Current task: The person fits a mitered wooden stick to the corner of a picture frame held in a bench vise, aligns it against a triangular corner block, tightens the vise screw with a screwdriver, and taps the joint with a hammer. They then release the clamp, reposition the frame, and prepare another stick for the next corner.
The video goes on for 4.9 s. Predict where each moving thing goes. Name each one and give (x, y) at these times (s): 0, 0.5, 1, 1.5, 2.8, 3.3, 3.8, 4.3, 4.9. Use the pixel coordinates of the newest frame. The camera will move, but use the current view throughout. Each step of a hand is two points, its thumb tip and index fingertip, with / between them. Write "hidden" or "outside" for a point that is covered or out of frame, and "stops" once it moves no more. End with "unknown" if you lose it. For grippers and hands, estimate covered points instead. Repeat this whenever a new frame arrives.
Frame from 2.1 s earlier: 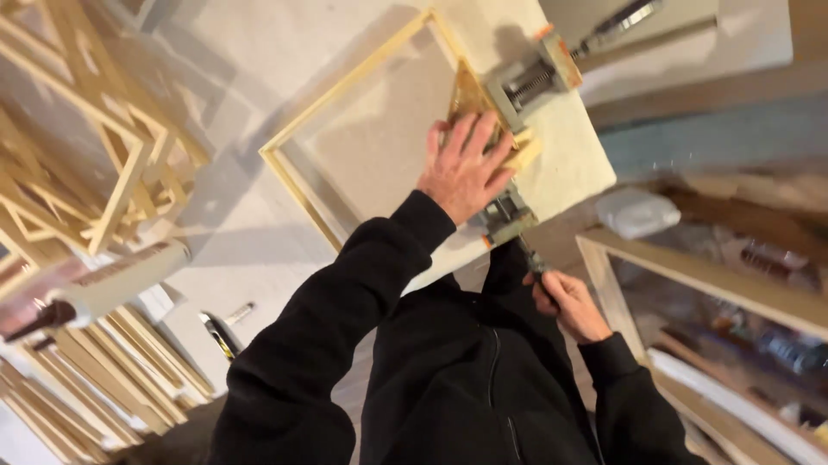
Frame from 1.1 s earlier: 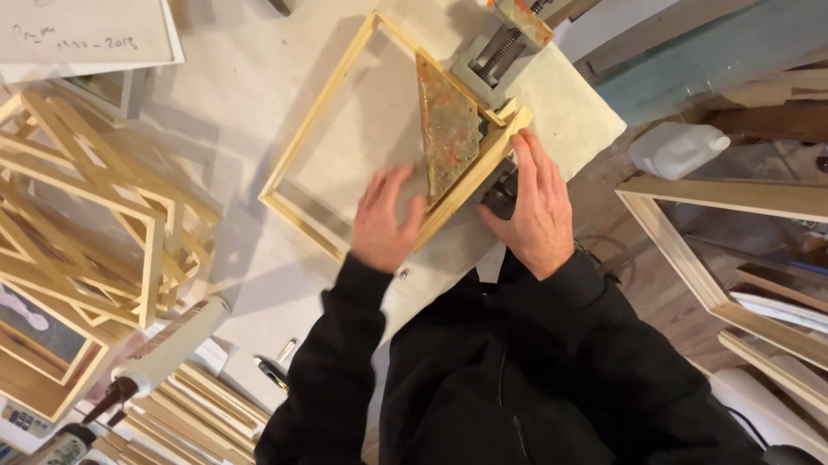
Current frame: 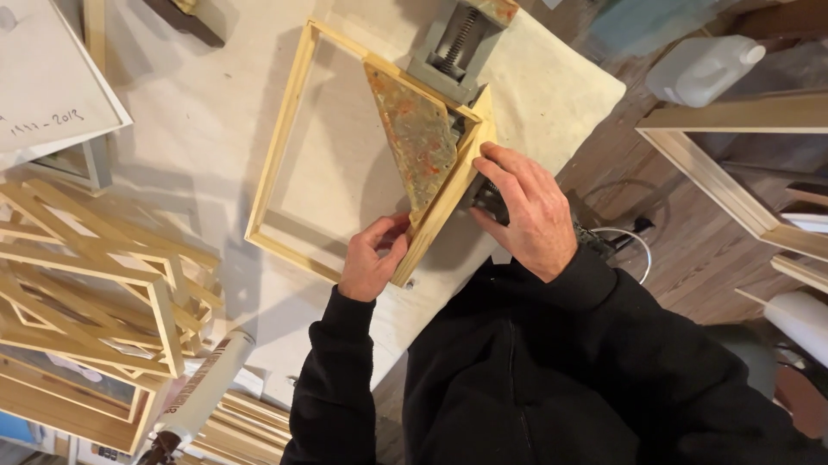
light wooden picture frame: (360, 161) (357, 160) (364, 161) (367, 158) (362, 163) (360, 166) (358, 168) (359, 169) (343, 172)
black vise screw handle: (589, 240) hidden hidden hidden hidden (586, 245) (574, 246) (569, 244) (558, 235)
left hand: (404, 236)/(411, 217) (404, 235)/(409, 219) (404, 238)/(411, 221) (404, 237)/(412, 223) (406, 241)/(413, 225) (405, 241)/(411, 225) (402, 242)/(408, 227) (397, 242)/(403, 223) (472, 178)/(475, 139)
right hand: (478, 214)/(481, 161) (477, 217)/(481, 165) (484, 139)/(503, 115) (487, 140)/(498, 131) (531, 160)/(530, 150) (569, 260)/(578, 224) (582, 234)/(558, 238) (576, 231)/(554, 250) (539, 245)/(561, 236)

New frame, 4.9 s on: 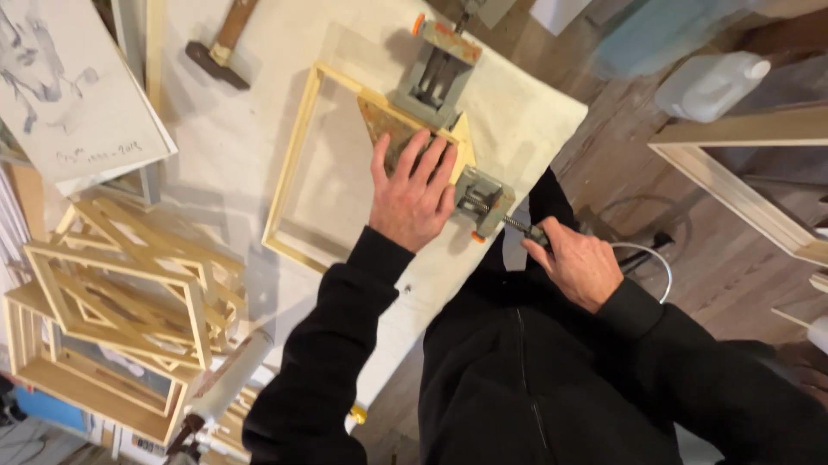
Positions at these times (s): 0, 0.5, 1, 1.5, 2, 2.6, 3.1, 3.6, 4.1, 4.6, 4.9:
black vise screw handle: (543, 238) (545, 246) (544, 235) (502, 257) (422, 345) stops
small clump of metal nails: (408, 287) (408, 287) (408, 287) (398, 288) (389, 288) (422, 318) (423, 333) (422, 338) (434, 339) (441, 338) (426, 341)
left hand: (450, 186)/(450, 150) (451, 191)/(451, 154) (450, 189)/(451, 153) (389, 252)/(381, 238) (384, 297)/(371, 294) (413, 336)/(408, 327) (412, 359)/(410, 342) (408, 360)/(414, 343) (417, 353)/(425, 342) (424, 346)/(436, 335) (419, 343)/(429, 332)
right hand: (527, 248)/(550, 239) (526, 251)/(550, 241) (531, 245)/(550, 245) (505, 263)/(515, 233) (437, 319)/(432, 309) (408, 350)/(391, 348) (415, 360)/(396, 360) (413, 361)/(397, 361) (426, 361)/(411, 358) (445, 362)/(429, 364) (423, 371)/(403, 368)

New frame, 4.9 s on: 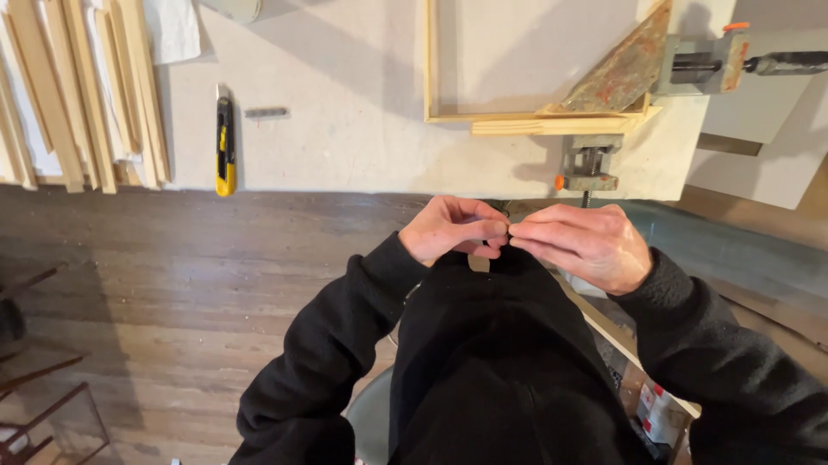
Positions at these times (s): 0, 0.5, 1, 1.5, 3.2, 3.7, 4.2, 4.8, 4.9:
wooden-handled hammer: hidden hidden hidden hidden hidden outside (767, 154) (730, 152) (739, 153)
small clump of metal nails: (508, 232) (515, 231) (510, 237) (470, 178) (459, 146) stops
left hand: (496, 228)/(506, 228) (503, 222)/(512, 223) (498, 227)/(508, 235) (474, 183)/(476, 181) (642, 116)/(646, 110) (640, 118)/(642, 112) (638, 120)/(641, 115) stops
right hand: (524, 251)/(516, 230) (531, 239)/(525, 224) (549, 245)/(520, 237) (609, 197)/(596, 186) unknown

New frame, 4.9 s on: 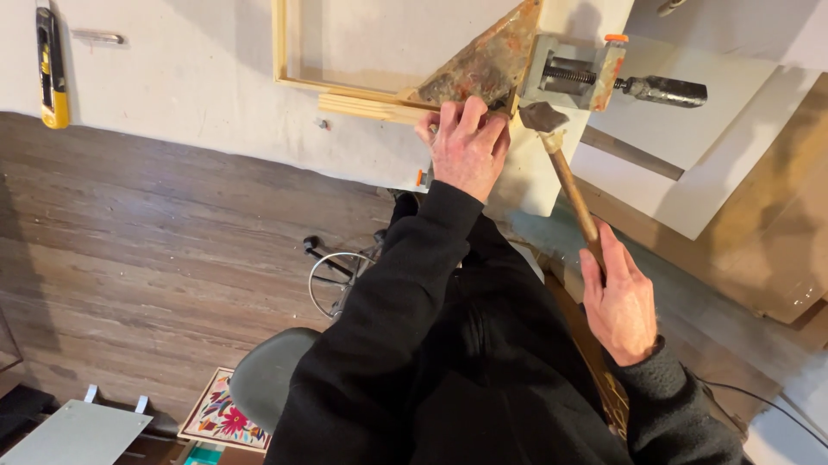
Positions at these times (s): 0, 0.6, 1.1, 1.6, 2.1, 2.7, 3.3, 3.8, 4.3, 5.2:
wooden-handled hammer: (569, 185) (578, 180) (608, 191) (552, 189) (587, 176) (549, 175) (586, 179) (560, 181) (603, 162) outside
left hand: (504, 131)/(502, 124) (503, 130)/(502, 127) (502, 139)/(497, 46) (495, 134)/(499, 42) (494, 136)/(498, 47) (492, 135)/(500, 41) (493, 137)/(500, 46) (491, 135)/(501, 44) (491, 134)/(500, 42) (503, 155)/(508, 110)
right hand: (584, 251)/(599, 216) (588, 255)/(607, 224) (597, 270)/(617, 237) (566, 249)/(575, 238) (575, 252)/(586, 246) (569, 244)/(582, 239) (579, 241)/(589, 237) (569, 247)/(580, 238) (594, 244)/(602, 233) outside

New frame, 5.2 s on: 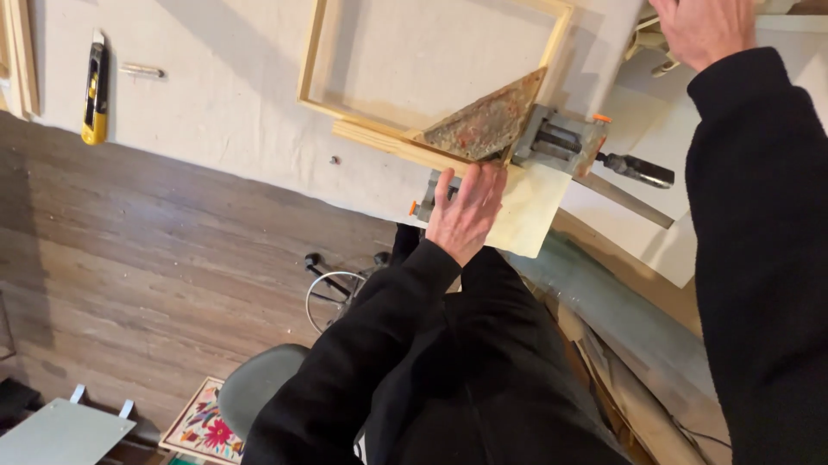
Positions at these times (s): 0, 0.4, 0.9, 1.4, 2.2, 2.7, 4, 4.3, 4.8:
paint-stained triangular block: (489, 123) (489, 123) (489, 123) (489, 123) (489, 123) (489, 123) (518, 103) (484, 83) (410, 77)
black vise screw handle: hidden (424, 262) (431, 278) (433, 277) (430, 277) (427, 278) (438, 286) stops
black vise screw handle: (640, 171) (626, 173) (622, 170) (642, 167) (643, 168) (649, 165) hidden hidden hidden
left hand: (492, 206)/(498, 168) (443, 256)/(419, 250) (448, 267)/(430, 288) (439, 277)/(424, 267) (439, 281)/(425, 273) (413, 265)/(437, 279) (494, 157)/(481, 88) (469, 132)/(451, 61) (417, 144)/(404, 120)
right hand: outside/(665, 6) (605, 185)/(616, 192) (611, 167)/(635, 166) (655, 156)/(640, 186) (655, 159)/(645, 174) (645, 169)/(670, 166) (587, 89)/(601, 73) (570, 68)/(581, 48) (563, 14)/outside

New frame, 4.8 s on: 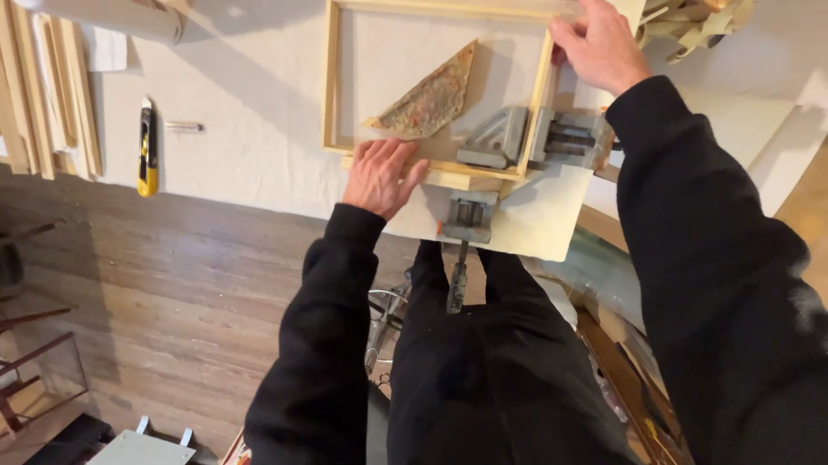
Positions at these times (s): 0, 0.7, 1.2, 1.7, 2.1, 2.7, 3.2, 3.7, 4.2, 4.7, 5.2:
light wooden picture frame: (437, 88) (256, 213) outside outside outside outside outside outside outside outside outside
left hand: (428, 164)/(414, 144) (226, 195)/(174, 149) (157, 360)/(66, 356) (182, 372)/(108, 389) (184, 403)/(127, 431) (193, 419)/(142, 445) (178, 413)/(137, 436) (204, 420)/(176, 448) (211, 426)/(196, 461) (224, 438)/outside (227, 428)/(222, 452)
right hand: (555, 29)/outside (572, 112)/(566, 135) (277, 389)/(280, 330) (380, 443)/(326, 329) outside outside outside outside/(376, 402) outside/(316, 362) outside/(291, 305) outside

